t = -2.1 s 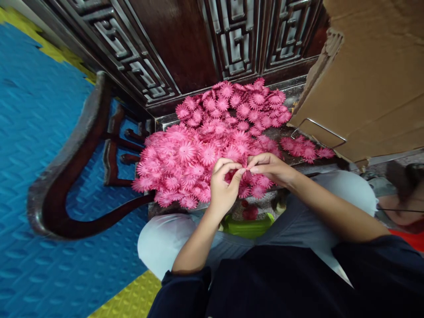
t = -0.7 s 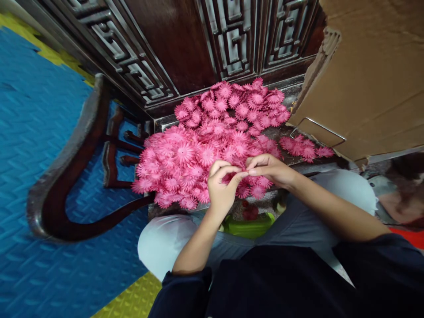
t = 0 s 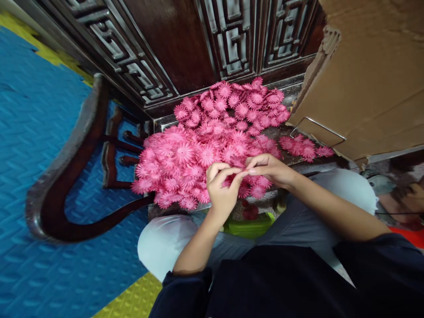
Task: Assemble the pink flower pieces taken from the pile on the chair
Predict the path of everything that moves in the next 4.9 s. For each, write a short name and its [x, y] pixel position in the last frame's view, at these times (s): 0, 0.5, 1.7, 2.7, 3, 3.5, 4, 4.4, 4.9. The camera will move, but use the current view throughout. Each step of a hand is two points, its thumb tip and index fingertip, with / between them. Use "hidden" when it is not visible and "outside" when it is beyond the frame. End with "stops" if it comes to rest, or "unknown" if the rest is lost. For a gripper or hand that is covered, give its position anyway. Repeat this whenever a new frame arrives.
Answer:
stack of pink flower pieces: [245, 170] [245, 169] [242, 171] [239, 160] [242, 162] [246, 166] [249, 171] [250, 171] [253, 155]
pink flower piece: [243, 170] [243, 169] [241, 171] [204, 150] stops
pink flower piece: hidden hidden hidden hidden hidden [245, 166] [248, 171] [249, 171] [208, 161]
left hand: [245, 171]/[241, 171] [241, 169]/[244, 169] [237, 170]/[240, 171] [207, 156]/[207, 153] [228, 165]/[226, 158] [246, 169]/[244, 166] [247, 171]/[245, 171] [247, 172]/[247, 174] [205, 169]/[208, 171]
right hand: [247, 174]/[247, 172] [248, 172]/[249, 172] [243, 176]/[245, 170] [249, 162]/[251, 160] [249, 162]/[250, 162] [248, 168]/[249, 167] [249, 175]/[251, 172] [252, 178]/[253, 175] [260, 160]/[261, 158]

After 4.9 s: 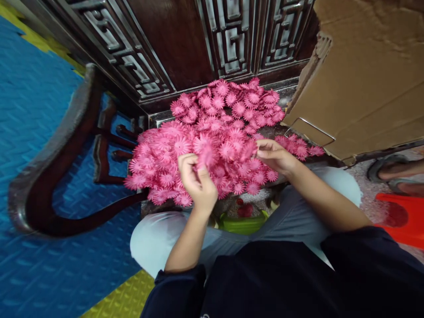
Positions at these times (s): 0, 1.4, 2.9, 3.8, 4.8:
stack of pink flower pieces: [249, 150] [246, 159] [245, 164] [243, 152] [252, 157]
pink flower piece: hidden [244, 158] [244, 163] [218, 154] [203, 149]
left hand: [203, 162]/[205, 165] [243, 161]/[241, 161] [242, 162]/[242, 165] [206, 160]/[208, 161] [250, 158]/[246, 157]
right hand: [256, 155]/[257, 154] [247, 160]/[249, 159] [248, 166]/[248, 167] [252, 158]/[255, 159] [250, 159]/[252, 160]

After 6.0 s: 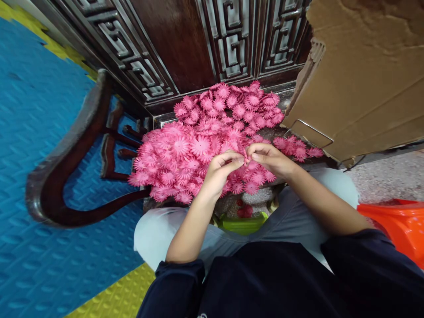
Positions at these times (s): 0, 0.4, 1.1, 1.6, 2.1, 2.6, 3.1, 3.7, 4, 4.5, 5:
stack of pink flower pieces: [246, 158] [248, 157] [247, 151] [249, 150] [272, 122] [249, 139] [245, 145] [244, 156] [245, 156] [244, 157] [241, 156]
pink flower piece: [245, 158] [247, 157] [245, 153] [246, 153] [189, 135] [182, 138] stops
left hand: [246, 161]/[244, 159] [250, 160]/[247, 159] [244, 154]/[243, 158] [246, 156]/[243, 164] [192, 140]/[191, 144] [190, 141]/[186, 142] [182, 145]/[180, 152] [244, 158]/[239, 158] [245, 160]/[241, 161] [243, 160]/[240, 162] [231, 159]/[231, 163]
right hand: [251, 158]/[249, 162] [248, 157]/[251, 160] [252, 147]/[252, 153] [253, 147]/[256, 154] [277, 119]/[276, 126] [256, 138]/[255, 141] [251, 146]/[250, 147] [244, 157]/[245, 158] [245, 158]/[246, 160] [245, 158]/[248, 161] [247, 157]/[250, 161]

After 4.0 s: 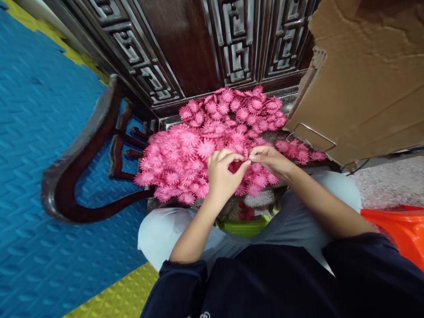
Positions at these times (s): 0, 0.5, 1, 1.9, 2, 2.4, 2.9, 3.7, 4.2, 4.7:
stack of pink flower pieces: [248, 158] [247, 159] [245, 158] [246, 147] [247, 145] [249, 144] [244, 152] [244, 158] stops
pink flower piece: [247, 158] [246, 159] [242, 158] [222, 150] [224, 149] [226, 150] [234, 153] [243, 158] stops
left hand: [248, 161]/[245, 162] [247, 161]/[244, 164] [235, 160]/[235, 165] [221, 152]/[216, 157] [223, 153]/[218, 158] [223, 152]/[221, 158] [234, 155]/[232, 160] [243, 158]/[241, 159] [246, 162]/[244, 161] [243, 161]/[243, 164]
right hand: [249, 159]/[250, 161] [249, 160]/[251, 162] [251, 159]/[254, 163] [251, 147]/[253, 150] [249, 147]/[253, 148] [256, 145]/[256, 144] [247, 155]/[246, 151] [244, 160]/[246, 161] [248, 157]/[248, 162] [246, 163]/[242, 147]

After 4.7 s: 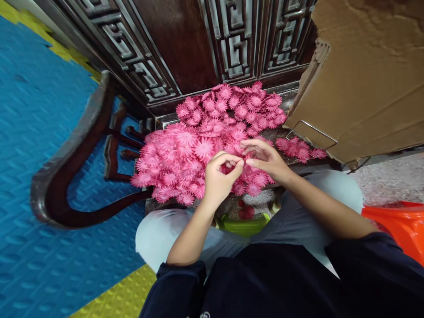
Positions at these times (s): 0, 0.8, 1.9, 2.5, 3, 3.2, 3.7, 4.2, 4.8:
stack of pink flower pieces: [244, 159] [244, 160] [242, 161] [241, 159] [239, 162] [236, 160] [241, 152] [233, 146] [181, 124]
pink flower piece: [243, 160] [243, 160] [241, 160] [240, 158] [233, 159] [228, 154] [140, 145] [157, 145] hidden
left hand: [242, 162]/[242, 164] [245, 161]/[244, 163] [236, 157]/[238, 162] [236, 157]/[238, 158] [228, 154]/[230, 159] [218, 152]/[222, 158] [123, 146]/[130, 149] [151, 147]/[144, 144] [139, 159]/[127, 153]
right hand: [245, 163]/[241, 146] [244, 164]/[242, 159] [244, 162]/[244, 163] [246, 158]/[244, 158] [246, 164]/[245, 162] [246, 164]/[246, 165] [247, 151]/[249, 150] [238, 148]/[241, 143] [188, 123]/[191, 122]

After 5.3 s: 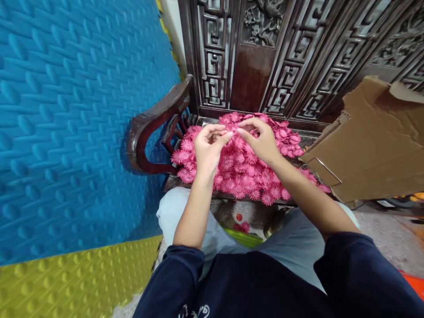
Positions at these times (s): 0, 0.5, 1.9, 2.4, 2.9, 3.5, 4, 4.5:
stack of pink flower pieces: [235, 131] [240, 136] [241, 136] [232, 125] [231, 128] [261, 144] [253, 145] [242, 143]
left hand: [234, 131]/[224, 129] [239, 134]/[233, 131] [209, 136]/[209, 133] [197, 131]/[199, 129] [208, 134]/[209, 132] [218, 136]/[217, 135] [214, 134]/[215, 134] [210, 127]/[210, 127]
right hand: [239, 131]/[238, 129] [241, 136]/[242, 136] [246, 134]/[248, 133] [238, 124]/[236, 120] [237, 125]/[235, 126] [267, 142]/[266, 142] [258, 149]/[257, 149] [249, 150]/[247, 150]

